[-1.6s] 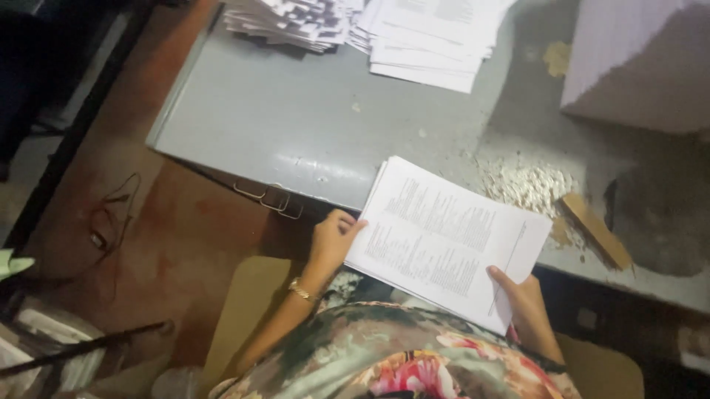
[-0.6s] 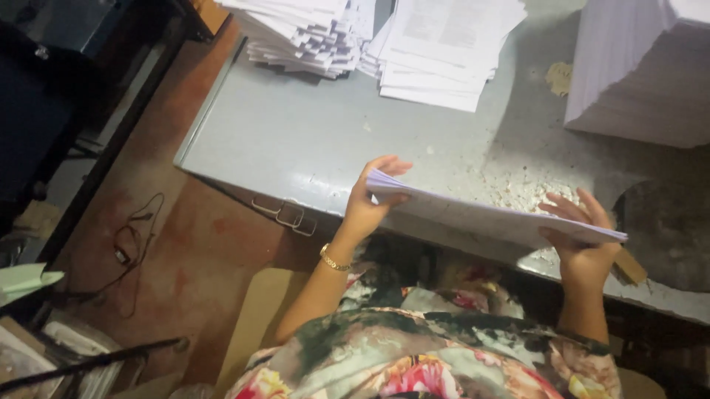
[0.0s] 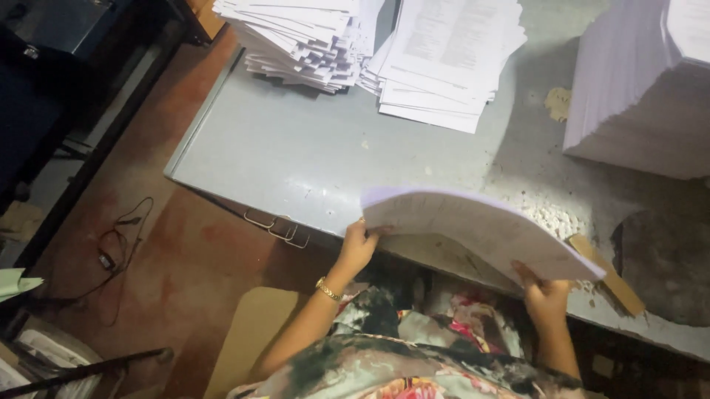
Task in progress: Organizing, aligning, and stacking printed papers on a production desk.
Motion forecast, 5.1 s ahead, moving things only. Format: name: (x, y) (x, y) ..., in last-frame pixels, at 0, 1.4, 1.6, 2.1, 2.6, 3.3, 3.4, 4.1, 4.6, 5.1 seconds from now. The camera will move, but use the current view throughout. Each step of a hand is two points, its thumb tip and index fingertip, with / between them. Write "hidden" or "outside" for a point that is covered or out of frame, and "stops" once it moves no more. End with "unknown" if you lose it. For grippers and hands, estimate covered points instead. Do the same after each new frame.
sheaf of printed papers: (477, 227) (441, 86) (429, 171) (446, 275) (442, 277) (480, 232) (482, 231) (486, 218) (485, 233) (474, 230)
left hand: (384, 223)/(384, 214) (411, 160)/(405, 151) (341, 216)/(374, 231) (334, 242)/(350, 258) (386, 270)/(378, 257) (391, 226)/(381, 190) (397, 221)/(388, 199) (395, 204)/(381, 170) (394, 215)/(380, 188) (401, 212)/(382, 193)
right hand: (521, 261)/(530, 249) (440, 147)/(430, 133) (452, 233)/(440, 218) (584, 322)/(566, 333) (498, 308)/(503, 309) (537, 266)/(580, 221) (526, 249)/(554, 233) (541, 237)/(565, 235) (547, 244)/(642, 226) (487, 249)/(511, 210)

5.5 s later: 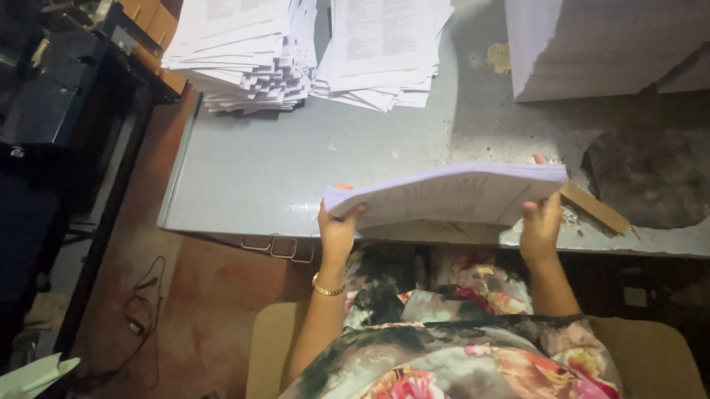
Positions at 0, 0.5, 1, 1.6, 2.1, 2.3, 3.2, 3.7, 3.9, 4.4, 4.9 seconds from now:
sheaf of printed papers: (446, 196) (455, 193) (458, 187) (429, 182) (410, 197) (411, 193) (405, 190) (421, 188) (426, 190) (426, 181) (445, 180)
wooden block: (593, 207) (593, 207) (593, 207) (593, 207) (478, 192) (357, 231) (349, 232) (378, 148) (370, 204) (490, 146) (463, 208)
left hand: (363, 203)/(348, 188) (352, 203)/(347, 193) (364, 206)/(357, 194) (371, 227)/(356, 213) (348, 239)/(350, 251) (359, 243)/(362, 242) (360, 248)/(364, 243) (365, 240)/(365, 237) (367, 244)/(365, 241) (388, 248)/(384, 246) (404, 249)/(398, 245)
right hand: (539, 196)/(554, 164) (498, 203)/(510, 194) (490, 213)/(505, 191) (509, 215)/(522, 192) (480, 201)/(459, 187) (363, 237)/(353, 236) (354, 233)/(338, 232) (379, 155)/(370, 151) (377, 208)/(367, 203) (493, 155)/(475, 145) (471, 224)/(457, 208)

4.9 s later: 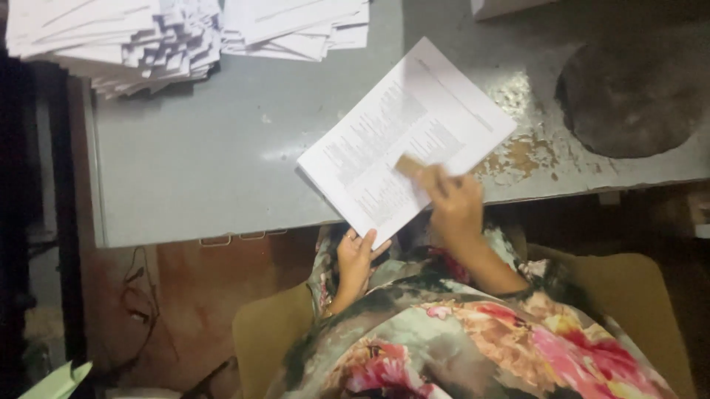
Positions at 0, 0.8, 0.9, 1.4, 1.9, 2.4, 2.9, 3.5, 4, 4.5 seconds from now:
sheaf of printed papers: (406, 144) (399, 146) (399, 146) (395, 155) (398, 195) (398, 232) (399, 183) (396, 175) (404, 171) (390, 154)
wooden block: (428, 180) (384, 183) (363, 212) (320, 128) (539, 106) (546, 112) stops
left hand: (373, 232)/(367, 224) (362, 232)/(355, 220) (362, 232)/(356, 222) (352, 238)/(346, 225) (328, 238)/(340, 238) (324, 255)/(325, 241) (297, 210)/(284, 192) (298, 194)/(285, 183) (310, 201)/(303, 195) (311, 208)/(297, 200)
right hand: (440, 194)/(422, 180) (395, 193)/(374, 197) (364, 217)/(355, 221) (316, 138)/(309, 138) (538, 134)/(519, 112) (474, 228)/(470, 231) (469, 178)/(487, 140) (456, 171)/(471, 145) (447, 171)/(461, 159) (446, 193)/(460, 171)

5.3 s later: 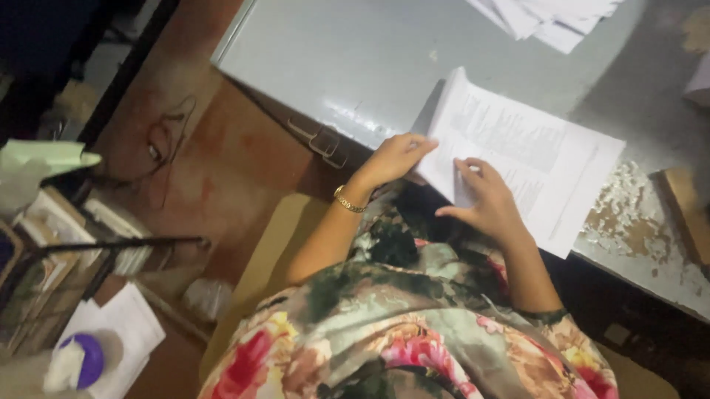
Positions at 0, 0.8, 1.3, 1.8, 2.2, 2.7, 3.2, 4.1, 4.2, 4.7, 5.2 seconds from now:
sheaf of printed papers: (519, 161) (533, 164) (532, 161) (533, 161) (534, 160) (534, 160) (520, 159) (523, 158) (522, 158) (528, 152) (523, 152)
left hand: (440, 141)/(432, 144) (431, 141)/(435, 183) (433, 148)/(438, 188) (434, 149)/(437, 188) (444, 155)/(435, 188) (446, 160)/(435, 189) (452, 178)/(431, 202) (532, 247)/(548, 215) (537, 242)/(549, 216) (540, 208)/(544, 207) (538, 208)/(542, 206)
right hand: (440, 212)/(457, 159) (469, 183)/(479, 206) (474, 181)/(477, 203) (476, 182)/(481, 206) (480, 181)/(482, 205) (480, 186)/(464, 171) (453, 213)/(460, 178) (561, 245)/(554, 220) (563, 247)/(561, 220) (561, 224)/(620, 197) (575, 216)/(603, 201)

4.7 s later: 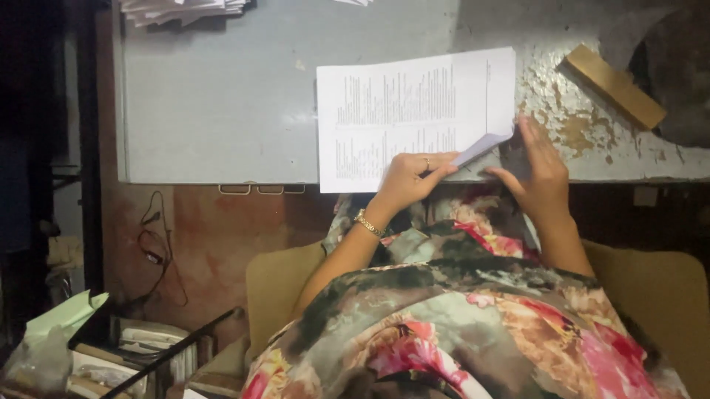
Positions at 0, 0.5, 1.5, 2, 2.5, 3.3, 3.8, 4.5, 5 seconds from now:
sheaf of printed papers: (416, 122) (416, 121) (416, 122) (416, 121) (415, 126) (435, 178) (458, 118) (452, 126) (449, 128)
left hand: (453, 169)/(457, 166) (452, 169)/(457, 164) (449, 171)/(457, 164) (446, 171)/(461, 173) (418, 159)/(445, 172) (352, 194)/(355, 189) (344, 165)/(326, 146) (345, 167)/(337, 144) (344, 167)/(348, 157)
right hand: (485, 168)/(518, 120) (498, 150)/(511, 125) (504, 150)/(511, 127) (507, 149)/(512, 127) (527, 172)/(506, 198) (513, 225)/(511, 224) (528, 159)/(545, 143) (511, 144)/(523, 127) (502, 151)/(511, 138)

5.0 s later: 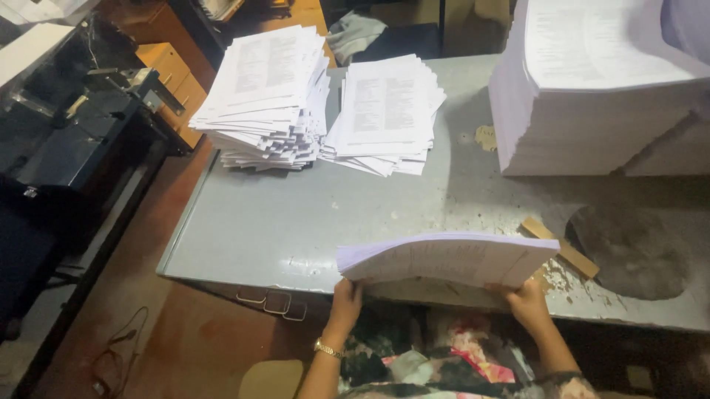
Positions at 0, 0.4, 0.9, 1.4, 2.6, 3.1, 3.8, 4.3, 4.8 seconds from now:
sheaf of printed papers: (446, 260) (424, 251) (408, 250) (398, 250) (427, 252) (426, 253) (416, 302) (434, 259) (438, 260)
wooden block: (560, 248) (560, 248) (539, 229) (343, 260) (415, 263) (543, 233) (543, 244) stops
left hand: (360, 280)/(365, 273) (363, 282)/(362, 273) (347, 286)/(337, 300) (347, 292)/(348, 296) (379, 311)/(381, 313) (380, 314)/(381, 314) (348, 323)/(351, 323) (341, 272)/(338, 257) (339, 265)/(344, 257)
right hand: (489, 285)/(494, 276) (502, 280)/(509, 259) (549, 248)/(544, 227) (352, 267)/(342, 262) (420, 264)/(415, 258) (546, 245)/(530, 227) (485, 314)/(478, 320) (497, 278)/(506, 271) (506, 267)/(510, 260)

